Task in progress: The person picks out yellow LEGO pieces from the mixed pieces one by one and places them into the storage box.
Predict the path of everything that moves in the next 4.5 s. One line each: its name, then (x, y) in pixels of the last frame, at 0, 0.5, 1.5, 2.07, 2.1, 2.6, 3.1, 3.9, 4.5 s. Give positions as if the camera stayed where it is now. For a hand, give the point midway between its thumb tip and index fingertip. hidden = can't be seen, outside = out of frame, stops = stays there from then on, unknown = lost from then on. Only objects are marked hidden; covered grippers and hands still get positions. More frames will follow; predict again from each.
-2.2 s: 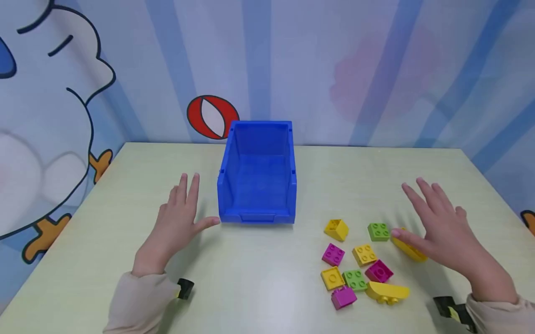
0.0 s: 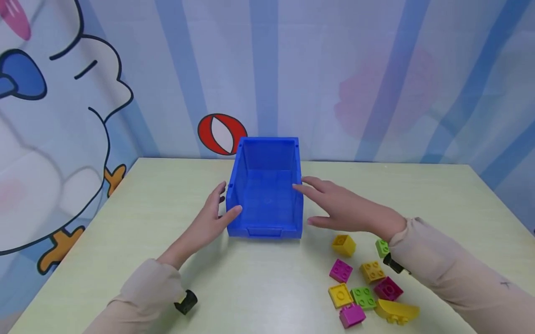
blue plastic storage box: (266, 189) (266, 189) (266, 189) (266, 189) (266, 189) (266, 191) (266, 194) (267, 200) (268, 207)
left hand: (235, 191) (235, 189) (238, 189) (237, 192) (237, 192) (237, 197) (237, 201) (237, 208) (237, 216)
right hand: (297, 202) (290, 202) (291, 205) (291, 208) (292, 208) (292, 209) (292, 212) (293, 217) (295, 227)

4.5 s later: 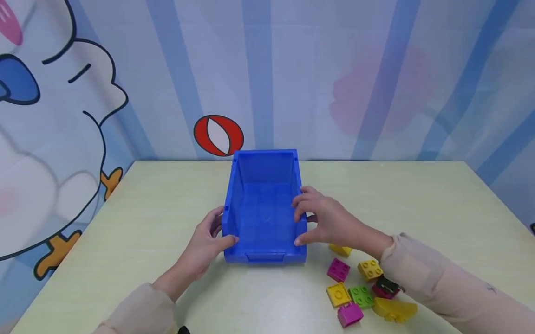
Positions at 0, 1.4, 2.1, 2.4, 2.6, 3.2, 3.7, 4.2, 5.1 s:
blue plastic storage box: (265, 208) (270, 239) (273, 253) stops
left hand: (235, 217) (236, 250) (237, 265) stops
right hand: (292, 227) (300, 266) (305, 286) (305, 286) (304, 287) (303, 287) (300, 282) (304, 264) (329, 223)

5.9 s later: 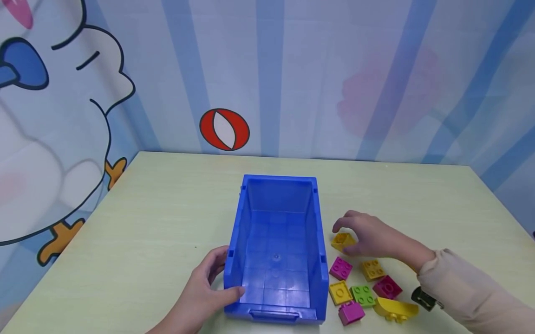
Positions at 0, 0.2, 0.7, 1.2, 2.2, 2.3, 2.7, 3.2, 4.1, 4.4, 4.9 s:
small yellow sloped brick: (343, 242) (343, 242) (343, 241) (343, 241) (346, 229) (346, 227) (346, 222) (345, 213) (338, 203) (332, 203) (307, 210)
right hand: (331, 237) (330, 238) (332, 241) (331, 241) (335, 230) (335, 229) (334, 225) (333, 216) (328, 208) (322, 207) (301, 213)

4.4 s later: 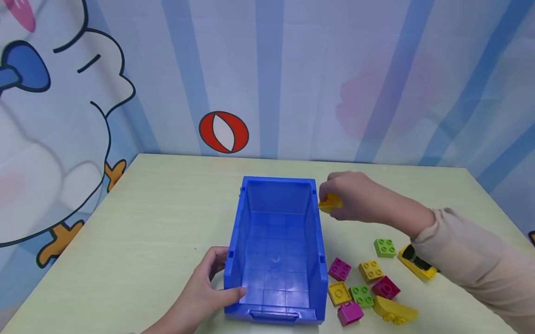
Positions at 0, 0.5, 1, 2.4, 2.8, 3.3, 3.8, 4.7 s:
small yellow sloped brick: (330, 203) (305, 210) (280, 225) (258, 264) hidden hidden hidden hidden
right hand: (321, 208) (299, 214) (276, 229) (256, 259) (253, 266) stops

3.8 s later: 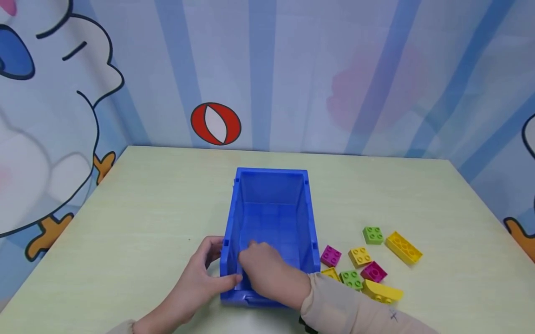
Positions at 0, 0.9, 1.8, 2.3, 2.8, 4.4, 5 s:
blue plastic storage box: (271, 238) (271, 238) (277, 231) (279, 229) (278, 229) hidden (279, 230)
small yellow sloped brick: hidden hidden (256, 266) (265, 260) stops
left hand: (239, 249) (238, 249) (248, 248) stops
right hand: (248, 260) (247, 258) (252, 252) (274, 222) (342, 196) (379, 238) (379, 236)

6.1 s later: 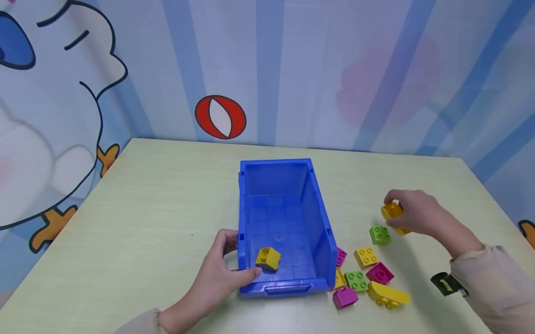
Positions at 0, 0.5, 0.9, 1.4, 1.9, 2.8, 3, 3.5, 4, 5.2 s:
long yellow rectangular brick: (396, 218) (370, 196) (352, 181) (324, 171) (305, 171) (279, 181) (272, 188) (269, 198) (268, 209) (273, 219)
right hand: (375, 211) (353, 192) (336, 179) (312, 169) (296, 170) (268, 176) (262, 180) (256, 186) (257, 197) (263, 209)

